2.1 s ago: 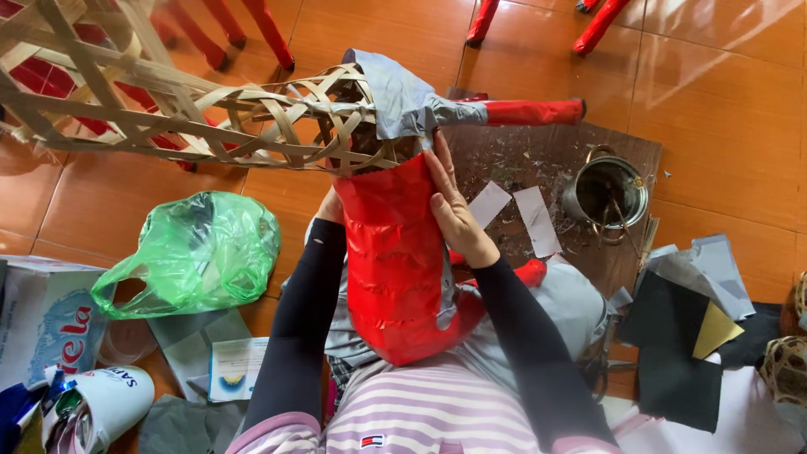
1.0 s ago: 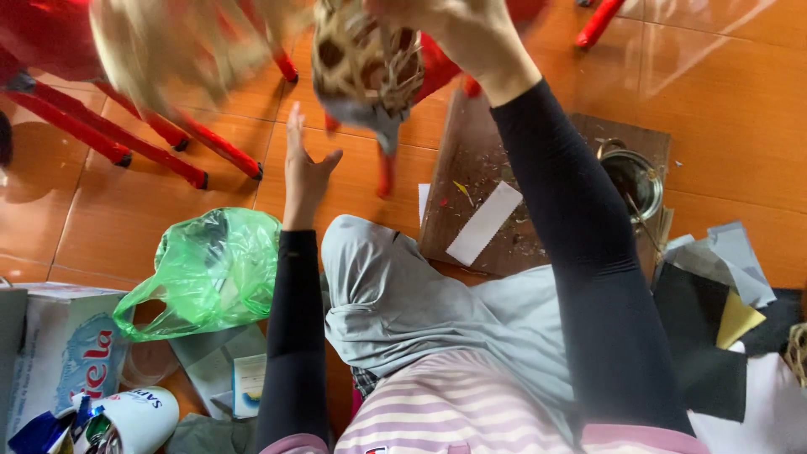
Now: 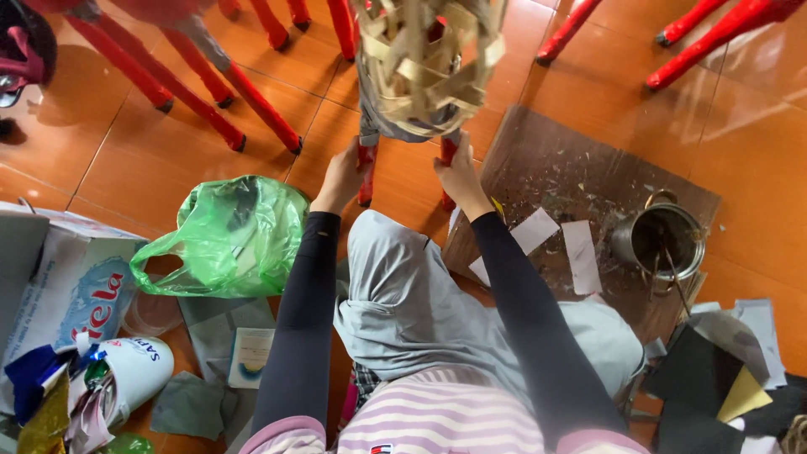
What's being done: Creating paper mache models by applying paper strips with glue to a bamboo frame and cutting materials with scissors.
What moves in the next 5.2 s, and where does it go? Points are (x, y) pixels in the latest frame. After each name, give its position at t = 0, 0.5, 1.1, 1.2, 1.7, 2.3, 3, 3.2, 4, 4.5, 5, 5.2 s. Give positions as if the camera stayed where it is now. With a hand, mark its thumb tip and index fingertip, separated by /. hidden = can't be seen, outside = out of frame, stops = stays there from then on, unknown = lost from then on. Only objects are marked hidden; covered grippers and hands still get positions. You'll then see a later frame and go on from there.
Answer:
bamboo and red paper horse model: (416, 73) (422, 62) (465, 65) (456, 64) (415, 64) (418, 81) stops
red paper strip with pale back: (523, 240) (523, 240) (523, 240) (523, 240) (523, 240) (523, 240) (523, 240) (523, 240) (595, 228) (549, 225) (529, 224) (531, 226)
thin glue brush: hidden hidden hidden hidden hidden hidden (678, 254) (678, 254) (628, 255) (535, 242) (522, 298) (506, 304)
left hand: (371, 160)/(364, 145) (371, 149)/(367, 128) (390, 144)/(385, 127) (381, 144)/(375, 120) (364, 156)/(363, 135) (391, 196)/(385, 189) (492, 266)/(482, 246) (489, 265)/(483, 251) (481, 265)/(480, 255) (487, 276)/(483, 264) (482, 265)/(487, 271) (482, 263)/(487, 268)
right hand: (435, 158)/(453, 128) (433, 140)/(447, 107) (459, 148)/(469, 131) (455, 142)/(467, 122) (439, 144)/(454, 104) (475, 248)/(476, 238) (568, 293)/(566, 283) (648, 266)/(659, 262) (617, 273)/(606, 267) (542, 274)/(539, 258) (527, 332)/(524, 319) (512, 342)/(510, 330)

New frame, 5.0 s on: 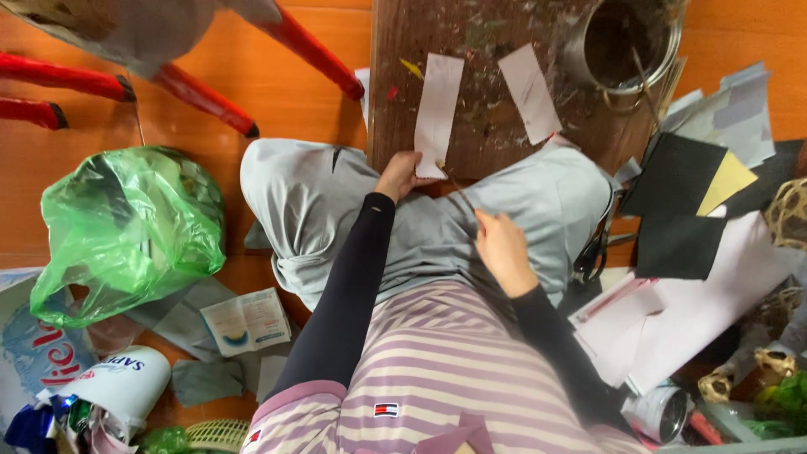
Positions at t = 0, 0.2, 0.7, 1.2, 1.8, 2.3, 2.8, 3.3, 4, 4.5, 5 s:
bamboo and red paper horse model: (126, 23) (126, 23) (126, 23) (126, 23) (126, 23) (126, 23) (126, 23) (126, 23) (126, 23) outside outside
red paper strip with pale back: (438, 116) (440, 114) (440, 117) (437, 121) (435, 113) (315, 91) (167, 13) outside outside outside hidden
thin glue brush: (463, 195) (447, 209) (462, 109) (511, 93) (616, 88) stops
left hand: (422, 153)/(431, 157) (421, 150)/(429, 153) (424, 152)/(433, 153) (415, 181)/(425, 141) (423, 145)/(425, 135) (241, 119)/(224, 105) outside outside outside outside (167, 102)/(164, 89)
right hand: (480, 223)/(474, 209) (468, 238)/(463, 225) (475, 160)/(470, 127) (509, 135)/(512, 110) (612, 122)/(597, 102) (389, 75)/(386, 69) outside outside outside outside (406, 112)/(423, 65)

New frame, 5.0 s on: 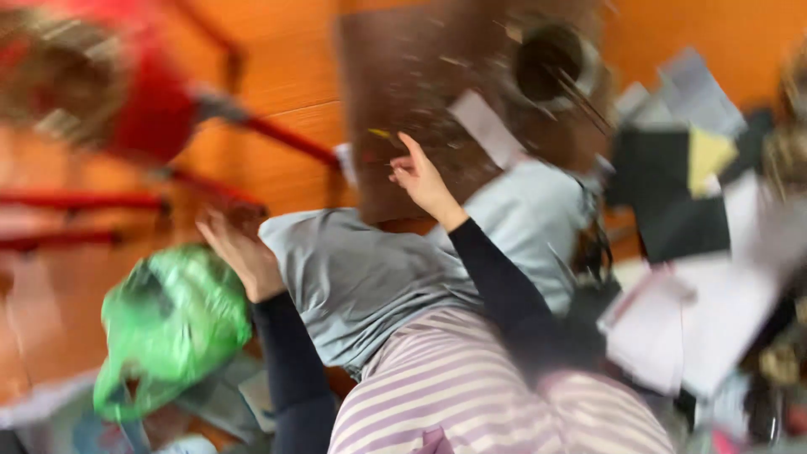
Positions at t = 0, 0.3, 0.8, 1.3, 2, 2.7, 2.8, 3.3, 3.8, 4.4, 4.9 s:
folded bunch of red and pale pink paper strips: (646, 322) (646, 322) (646, 322) (704, 313) (463, 210) (406, 193) (407, 198) (398, 199) (339, 242) (320, 264) (319, 273)
gold-handled scissors: hidden hidden (616, 250) (616, 250) (616, 250) (616, 250) (609, 246) (604, 247) (439, 284) (366, 301) (361, 290)
left hand: (212, 210)/(210, 201) (355, 194)/(351, 183) (381, 196)/(383, 189) (382, 202)/(387, 197) (446, 215)/(451, 203) (405, 196)/(401, 181) (406, 199)/(401, 183) (400, 206)/(380, 167) (367, 225)/(363, 176) (364, 245)/(370, 207) (375, 245)/(386, 213)
right hand: (396, 169)/(401, 130) (568, 205)/(571, 192) (690, 304)/(697, 287) (681, 313)/(688, 302) (561, 230)/(572, 217) (590, 281)/(604, 270) (581, 260)/(598, 251) (586, 240)/(620, 234) (492, 283)/(466, 259) (457, 274)/(414, 280) (443, 259)/(407, 271)

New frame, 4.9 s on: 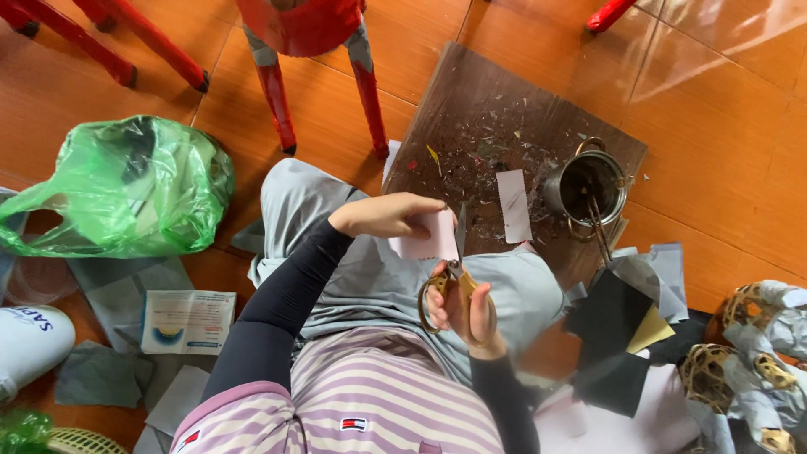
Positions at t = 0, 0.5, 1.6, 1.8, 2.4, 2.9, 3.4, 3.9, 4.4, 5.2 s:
thin glue brush: (598, 230) (598, 230) (598, 230) (598, 230) (598, 230) (598, 230) (598, 230) (598, 230) (598, 230) (541, 238)
folded bunch of red and pale pink paper strips: (429, 236) (451, 226) (427, 210) (431, 214) (448, 217) (464, 227) (517, 228) (537, 270) (515, 227) (508, 201)
gold-handled scissors: (454, 271) (495, 238) (484, 258) (479, 260) (475, 267) (488, 266) (556, 364) (564, 384) stops
left hand: (424, 237)/(450, 217) (440, 235)/(472, 208) (423, 195)/(433, 202) (421, 202)/(432, 208) (424, 222)/(429, 233) (419, 235)/(423, 245) (449, 220)/(457, 215) (468, 243)/(471, 251) (450, 238)/(450, 232) (423, 233)/(429, 232)
right hand: (486, 284)/(437, 276) (469, 246)/(495, 216) (486, 286)/(462, 258) (485, 293)/(453, 254) (497, 285)/(449, 278) (502, 277)/(469, 271) (552, 356)/(556, 359) (511, 215)/(489, 192) (584, 227)/(590, 215) (536, 250)/(529, 241)

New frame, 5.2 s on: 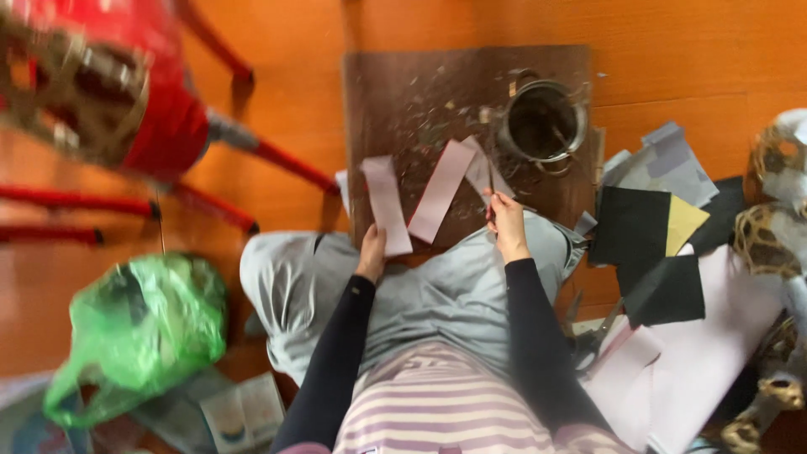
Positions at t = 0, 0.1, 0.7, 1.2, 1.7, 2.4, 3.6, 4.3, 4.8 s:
bamboo and red paper horse model: (101, 88) (101, 88) (101, 88) (101, 88) (101, 88) (101, 88) (101, 88) outside outside
thin glue brush: (490, 183) (461, 204) (406, 191) (421, 250) (398, 151) (529, 144) stops
red paper strip with pale back: (386, 204) (389, 200) (396, 188) (392, 173) (387, 176) (379, 178) (109, 71) (193, 89) (168, 94)
left hand: (385, 224)/(391, 220) (384, 221)/(392, 219) (393, 219)/(401, 219) (388, 203)/(398, 202) (385, 212)/(375, 201) (361, 198)/(360, 185) (18, 31)/(36, 34) (49, 41)/(54, 14) (67, 73)/(66, 44)
right hand: (491, 195)/(482, 189) (472, 207)/(462, 203) (421, 216)/(410, 195) (442, 273)/(433, 256) (418, 190)/(408, 165) (394, 197)/(384, 161) (239, 12)/outside (218, 9)/(203, 5) (179, 10)/outside

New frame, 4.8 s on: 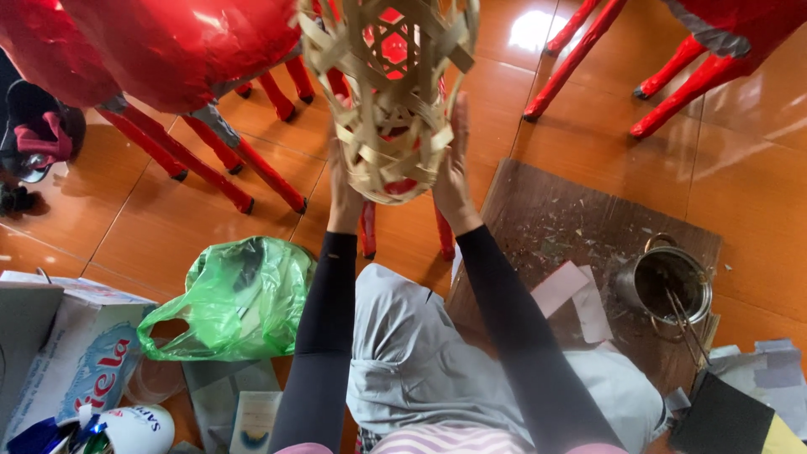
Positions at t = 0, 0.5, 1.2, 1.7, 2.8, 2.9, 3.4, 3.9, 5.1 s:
bamboo and red paper horse model: (397, 107) (394, 148) (402, 177) stops
thin glue brush: (681, 323) (681, 323) (697, 300) (663, 316) (531, 287) (526, 310) (592, 322) (684, 338) (684, 338)
red paper strip with pale back: (398, 184) (417, 165) hidden hidden hidden hidden hidden hidden hidden
red paper strip with pale back: hidden hidden hidden (540, 304) (504, 294) (503, 293) (506, 281) (510, 305) (396, 186)
left hand: (340, 149)/(345, 131) (327, 167)/(339, 158) (516, 317)/(507, 301) (511, 320)/(504, 306) (499, 328)/(502, 324) (498, 325)/(501, 322) (493, 306)/(500, 311) (493, 292)/(505, 301) (376, 102)/(390, 102)
right hand: (453, 143)/(467, 102) (443, 173)/(454, 149) (664, 318)/(664, 311) (627, 343)/(639, 338) (538, 325)/(533, 304) (538, 350)/(530, 329) (576, 386)/(572, 379) (526, 323)/(522, 308) (478, 110)/(471, 89)

